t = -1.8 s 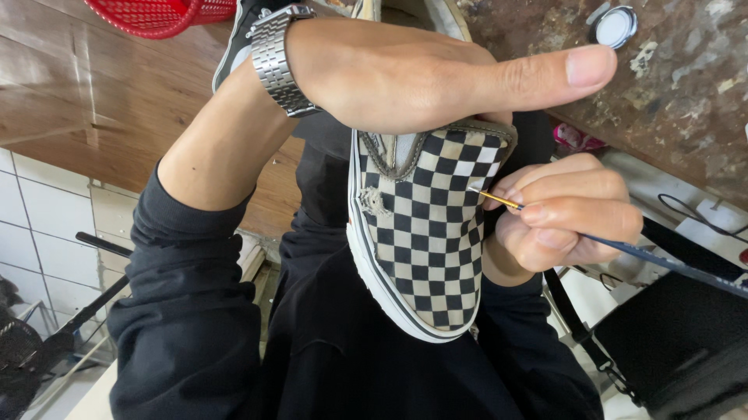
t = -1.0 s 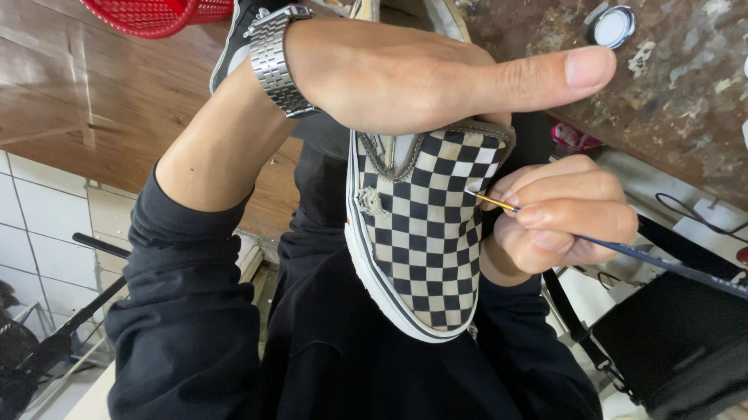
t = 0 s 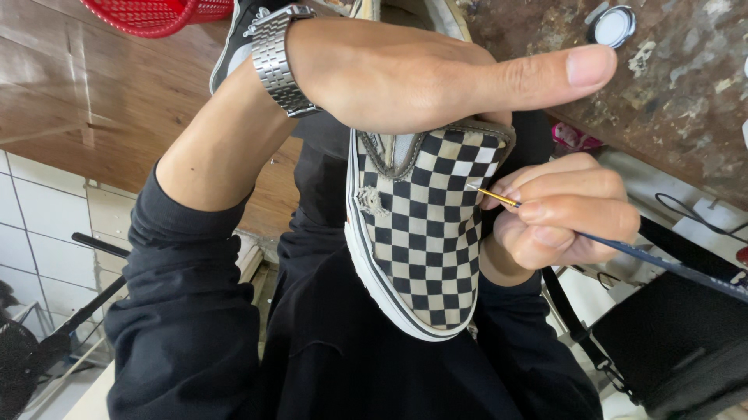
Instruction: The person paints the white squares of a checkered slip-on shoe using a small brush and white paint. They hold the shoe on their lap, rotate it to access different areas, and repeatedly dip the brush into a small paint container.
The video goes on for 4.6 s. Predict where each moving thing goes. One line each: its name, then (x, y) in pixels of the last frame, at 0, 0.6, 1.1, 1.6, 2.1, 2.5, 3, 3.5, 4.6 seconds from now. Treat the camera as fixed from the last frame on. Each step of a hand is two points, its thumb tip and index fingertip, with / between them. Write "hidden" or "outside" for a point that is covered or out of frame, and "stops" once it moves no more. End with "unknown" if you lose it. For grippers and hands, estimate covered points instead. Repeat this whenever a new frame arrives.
checkered slip-on shoe: (421, 175) (420, 175) (420, 175) (431, 168) (430, 163) (431, 172) stops
small blue-handled paintbrush: (623, 246) (623, 246) (624, 246) outside outside (728, 151) (646, 255) (628, 255) (625, 256)
left hand: (482, 109)/(600, 52) (527, 105)/(620, 47) (523, 110)/(618, 45) (592, 59)/(514, 98) (587, 53)/(448, 161) (598, 48)/(561, 68) (553, 78)/(620, 31) (543, 89)/(627, 25) (547, 90)/(623, 29)
right hand: (550, 220)/(541, 213) (555, 226)/(547, 210) (555, 221)/(547, 206) (725, 77)/(697, 66) (683, 51)/(656, 43) (718, 126)/(696, 109) (597, 234)/(571, 208) (575, 233)/(558, 206) (570, 235)/(556, 209)

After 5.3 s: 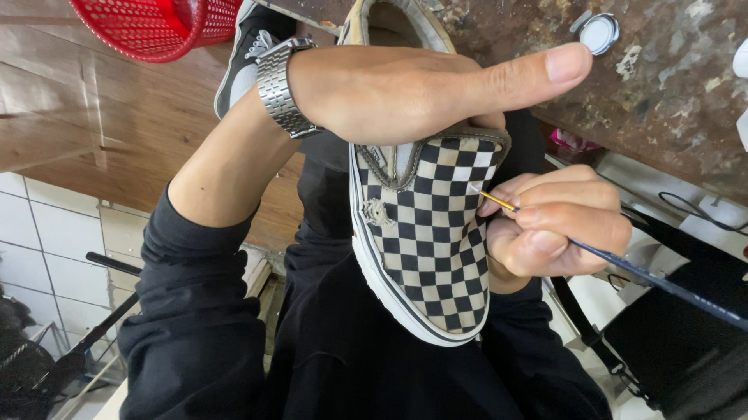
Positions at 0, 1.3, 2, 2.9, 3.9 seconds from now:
checkered slip-on shoe: (422, 180) (420, 180) (420, 179) (360, 123) (374, 183)
small blue-handled paintbrush: (610, 257) (605, 259) (609, 257) (717, 121) (609, 282)
left hand: (526, 97)/(593, 40) (542, 74)/(578, 46) (530, 91)/(593, 42) (209, 116)/(302, 154) (304, 142)/(355, 179)
right hand: (553, 237)/(541, 214) (550, 241)/(537, 219) (552, 236)/(541, 211) (663, 79)/(645, 62) (589, 273)/(611, 240)

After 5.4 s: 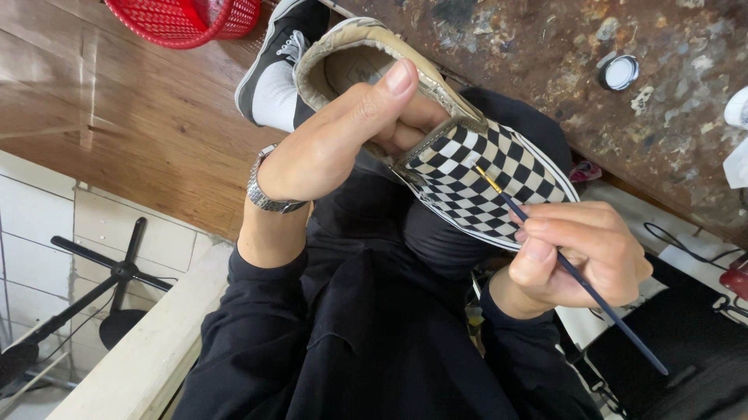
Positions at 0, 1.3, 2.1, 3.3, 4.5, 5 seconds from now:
checkered slip-on shoe: (442, 149) (447, 149) (447, 147) (462, 151) (464, 156) (447, 144)
small blue-handled paintbrush: (563, 261) (562, 262) (558, 263) (709, 161) (656, 278) (582, 260)
left hand: (406, 65)/(471, 163) (410, 64)/(453, 175) (411, 63)/(452, 179) (399, 75)/(463, 151) (415, 81)/(469, 163) (410, 60)/(455, 173)
right hand: (540, 234)/(543, 223) (536, 230)/(539, 225) (532, 234)/(536, 228) (698, 136)/(715, 112) (649, 242)/(616, 257) (560, 222)/(549, 224)

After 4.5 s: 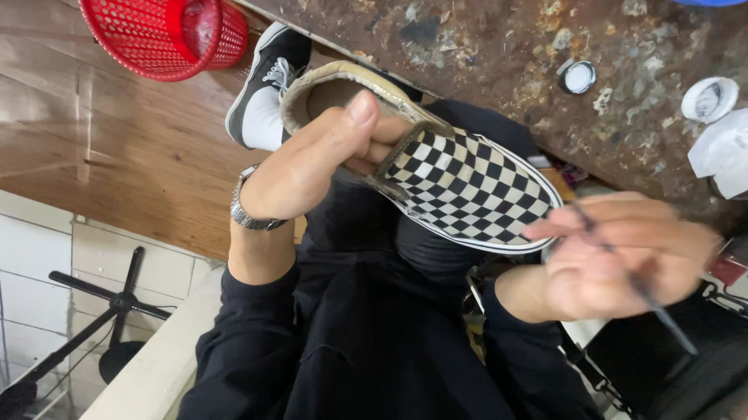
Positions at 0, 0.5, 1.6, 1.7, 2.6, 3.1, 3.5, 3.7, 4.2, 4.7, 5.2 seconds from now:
checkered slip-on shoe: (427, 161) (410, 151) stops
small blue-handled paintbrush: (619, 264) (549, 251) (544, 248) stops
left hand: (370, 97)/(438, 169) (363, 79)/(424, 178) (369, 80)/(427, 178) (370, 83)/(425, 179) (370, 83)/(428, 176) (373, 82)/(430, 175) (370, 83)/(434, 171) (369, 80)/(432, 173) (367, 84)/(437, 168) (369, 85)/(433, 172) (369, 86)/(428, 174)
right hand: (609, 230)/(584, 247) (525, 217)/(519, 221) (516, 223)/(514, 213) (517, 226)/(517, 213) (511, 226)/(509, 219) (516, 221)/(512, 214) (516, 223)/(512, 213) (513, 227)/(510, 216) (512, 227)/(509, 217) (517, 220)/(516, 211) (515, 222)/(514, 213)

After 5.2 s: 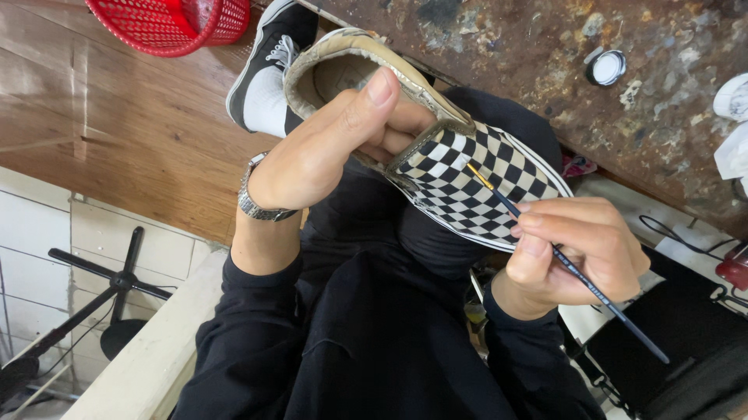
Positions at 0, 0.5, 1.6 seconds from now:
checkered slip-on shoe: (432, 148) (431, 148) (445, 163)
small blue-handled paintbrush: (561, 257) (561, 257) (683, 237)
left hand: (388, 75)/(444, 171) (386, 74)/(450, 167) (360, 70)/(454, 136)
right hand: (536, 227)/(533, 215) (536, 228)/(530, 214) (704, 246)/(685, 236)

